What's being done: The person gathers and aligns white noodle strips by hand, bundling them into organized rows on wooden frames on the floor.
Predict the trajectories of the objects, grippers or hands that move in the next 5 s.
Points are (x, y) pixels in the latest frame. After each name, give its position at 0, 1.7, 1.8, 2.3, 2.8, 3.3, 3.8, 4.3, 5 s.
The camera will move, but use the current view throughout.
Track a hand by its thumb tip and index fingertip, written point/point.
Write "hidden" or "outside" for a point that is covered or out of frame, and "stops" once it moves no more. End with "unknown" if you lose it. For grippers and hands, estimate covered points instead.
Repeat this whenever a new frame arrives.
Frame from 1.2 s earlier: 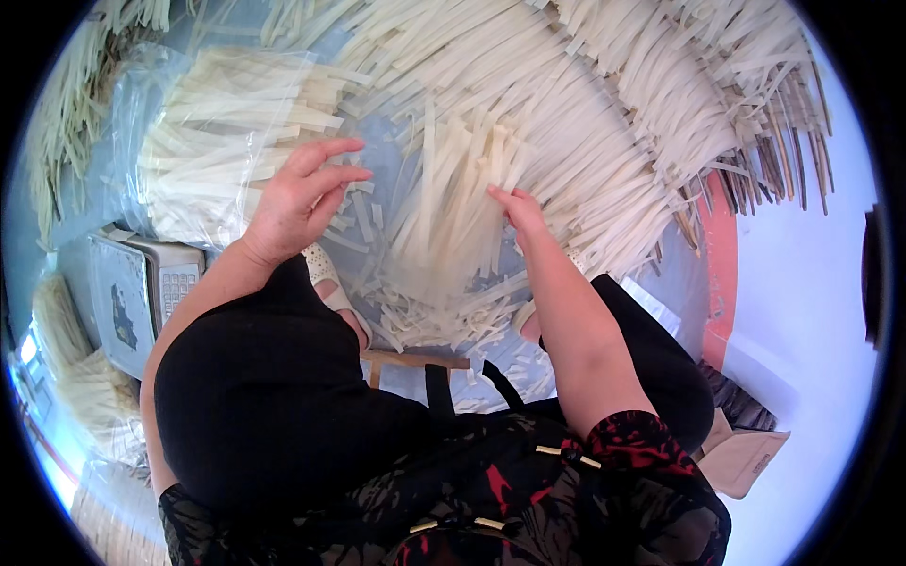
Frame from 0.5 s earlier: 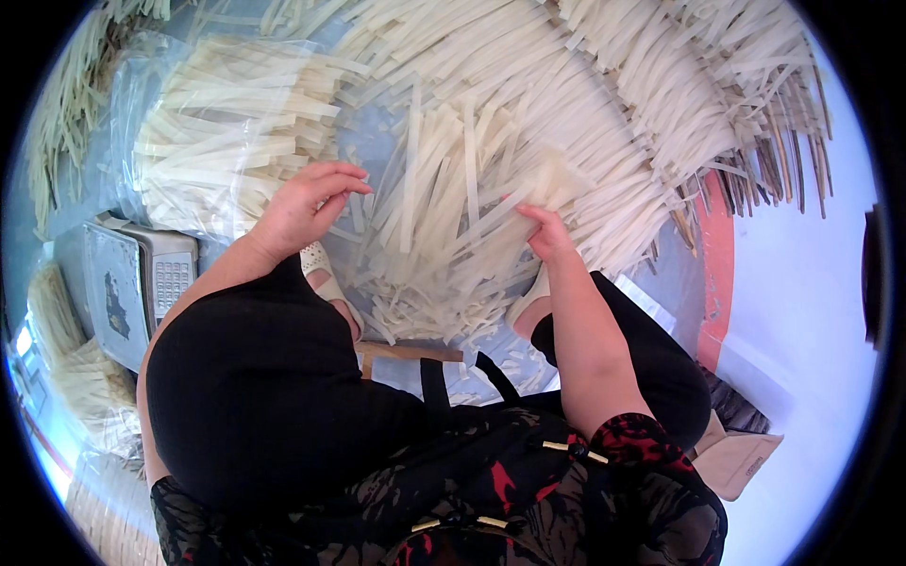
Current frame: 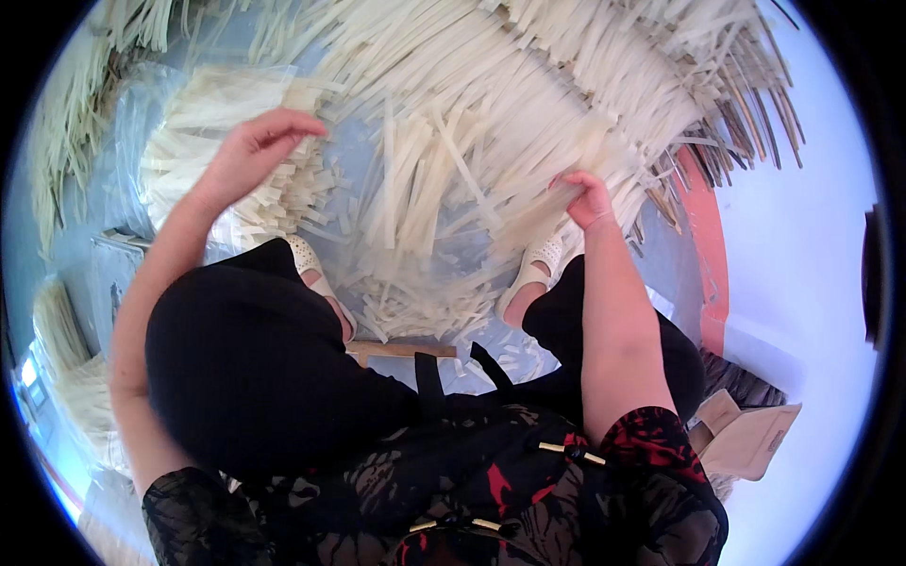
bundle of white noodle strips: (552, 205) (502, 259) (508, 255) (525, 288) (530, 304) (415, 158) (410, 164) (414, 170) (465, 221)
single white noodle strip: hidden hidden hidden hidden hidden hidden (475, 267) (642, 173) hidden
left hand: (298, 138)/(318, 130) (572, 245)/(554, 183) (578, 241)/(562, 191) (626, 250)/(605, 212) (626, 263)/(617, 216) (398, 38)/(391, 42) (326, 42)/(325, 44) (354, 45)/(363, 51) (462, 80)/(461, 65)
right hand: (571, 177)/(561, 173) (636, 73)/(613, 12) (652, 80)/(627, 20) (660, 98)/(611, 69) (621, 128)/(593, 103) (498, 270)/(536, 251) (462, 296)/(494, 279) (628, 225)/(622, 232) (488, 227)/(478, 175)

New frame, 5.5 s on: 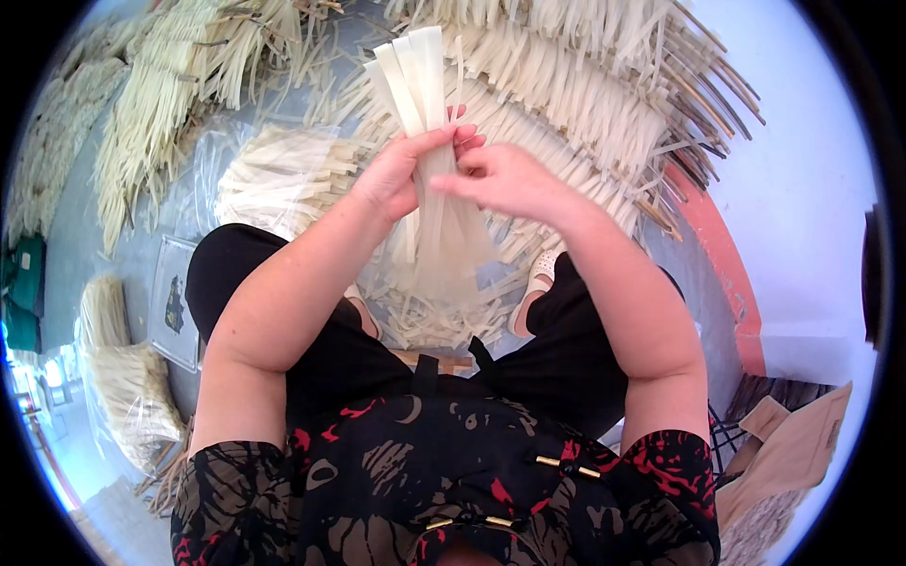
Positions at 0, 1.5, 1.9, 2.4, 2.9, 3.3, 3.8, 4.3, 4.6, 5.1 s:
bundle of white noodle strips: (436, 170) (440, 210) (446, 213) (457, 216) (460, 214) (464, 209) (457, 208) (463, 204) (473, 202) (474, 202)
left hand: (450, 124)/(461, 113) (463, 138)/(492, 142) (472, 146)/(491, 158) (482, 149)/(507, 160) (483, 149)/(507, 159) (495, 165)/(496, 146) (480, 145)/(488, 152) (480, 143)/(482, 147) (488, 146)/(488, 141) (499, 161)/(493, 155)
right hand: (444, 186)/(458, 172) (503, 117)/(499, 101) (488, 140)/(491, 121) (502, 139)/(499, 127) (525, 118)/(521, 113) (501, 127)/(495, 126) (504, 123)/(493, 134) (493, 116)/(476, 128) (493, 114)/(484, 114) (515, 89)/(504, 93)

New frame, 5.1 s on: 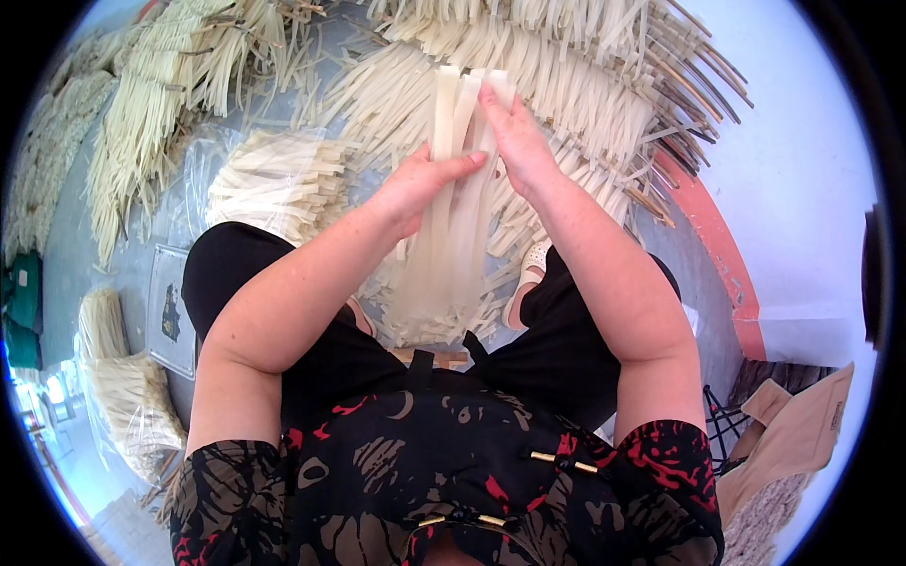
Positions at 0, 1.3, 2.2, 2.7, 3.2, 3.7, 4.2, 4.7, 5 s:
bundle of white noodle strips: (456, 195) (447, 191) (449, 191) (451, 189) (464, 192) (463, 193) (508, 185) (508, 182) (470, 179)
left hand: (478, 153)/(473, 148) (442, 107)/(468, 127) (459, 132)/(471, 141) (468, 145)/(476, 158) (472, 135)/(474, 140) (455, 127)/(463, 126) (447, 127)/(461, 128) (467, 147)/(472, 150) (463, 137)/(475, 141)
right hand: (490, 82)/(481, 87) (472, 102)/(469, 118) (488, 100)/(492, 86) (501, 99)/(496, 85) (501, 84)/(478, 109) (490, 91)/(482, 106) (490, 94)/(491, 112) (489, 91)/(484, 105) (469, 97)/(471, 121)

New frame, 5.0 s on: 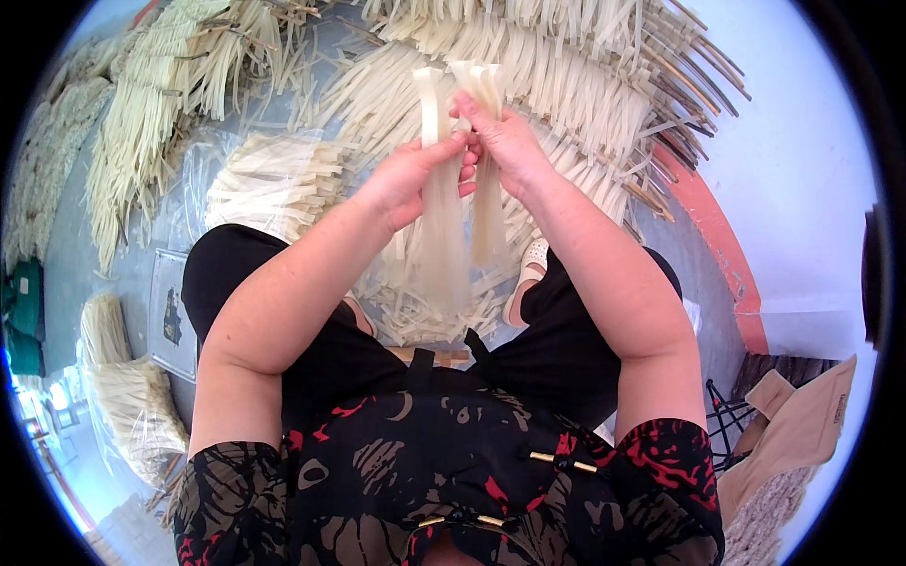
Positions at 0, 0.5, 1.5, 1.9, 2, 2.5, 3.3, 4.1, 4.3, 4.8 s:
bundle of white noodle strips: (467, 177) (493, 168) (454, 160) (514, 163) (509, 162) (496, 171) (466, 180) (457, 191) (461, 190) (447, 188)
left hand: (460, 134)/(472, 138) (451, 126)/(465, 124) (459, 165)/(476, 152) (483, 167)/(499, 170) (480, 160)/(492, 169) (461, 131)/(476, 143) (464, 136)/(461, 127) (487, 166)/(494, 172) (498, 183)/(500, 188) (447, 115)/(453, 120)
right hand: (464, 94)/(468, 118) (509, 74)/(501, 95) (457, 121)/(453, 105) (477, 102)/(472, 95) (481, 96)/(475, 95) (469, 98)/(475, 110) (460, 114)/(442, 116) (440, 131)/(419, 120) (474, 85)/(456, 76) (454, 105)/(448, 88)

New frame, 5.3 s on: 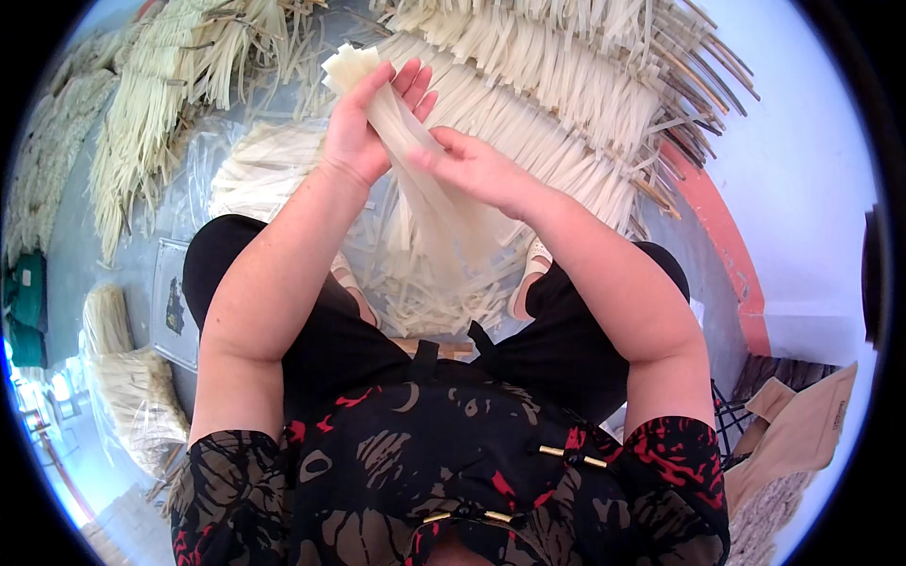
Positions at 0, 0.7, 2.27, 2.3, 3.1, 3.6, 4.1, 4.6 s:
bundle of white noodle strips: (418, 163) (416, 168) (424, 147) (427, 147) (425, 158) (429, 161) (426, 142) (425, 111)
left hand: (383, 67)/(393, 69) (360, 57)/(384, 65) (375, 70)/(380, 73) (376, 69)/(380, 73) (390, 75)/(394, 79) (402, 76)/(415, 78) (387, 90)/(399, 91) (328, 115)/(343, 132)
right hand: (411, 161)/(416, 149) (428, 157)/(411, 140) (429, 177)/(441, 145) (433, 174)/(443, 148) (418, 188)/(433, 161) (409, 186)/(413, 195) (450, 166)/(447, 138) (421, 130)/(413, 73)

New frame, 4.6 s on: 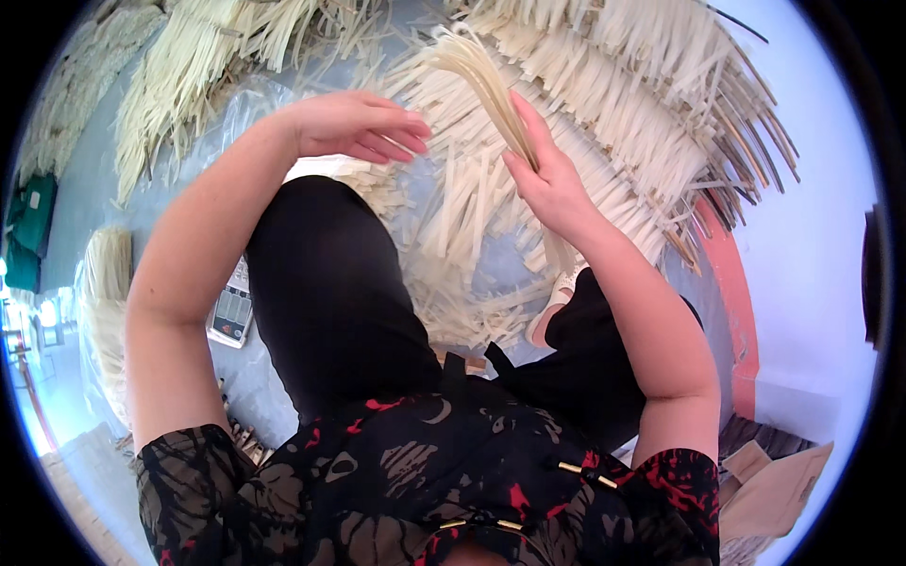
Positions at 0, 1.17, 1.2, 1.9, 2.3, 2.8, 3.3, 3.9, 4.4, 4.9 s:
bundle of white noodle strips: (518, 139) (374, 157) (371, 157) (346, 123) (345, 125) (350, 119) hidden hidden hidden hidden
clear plastic bag of noodles: (276, 134) (304, 139) (303, 139) (300, 138) (304, 138) (313, 150) (314, 164) stops
bundle of white noodle strips: hidden hidden hidden hidden hidden hidden (480, 228) (480, 228) (486, 230) (497, 219)
left hand: (414, 114)/(419, 133) (327, 140)/(324, 140) (326, 139)/(323, 139) (337, 148)/(335, 145) (345, 151)/(344, 146) (346, 168)/(348, 161) (382, 195)/(389, 187) (391, 212)/(397, 209) stops
right hand: (507, 155)/(512, 95) (368, 168)/(366, 150) (365, 167)/(363, 149) (354, 137)/(361, 122) (357, 132)/(360, 124) (377, 145)/(397, 132) (438, 222)/(437, 209) (486, 226)/(507, 229) (476, 230)/(496, 231) (484, 224)/(485, 222)

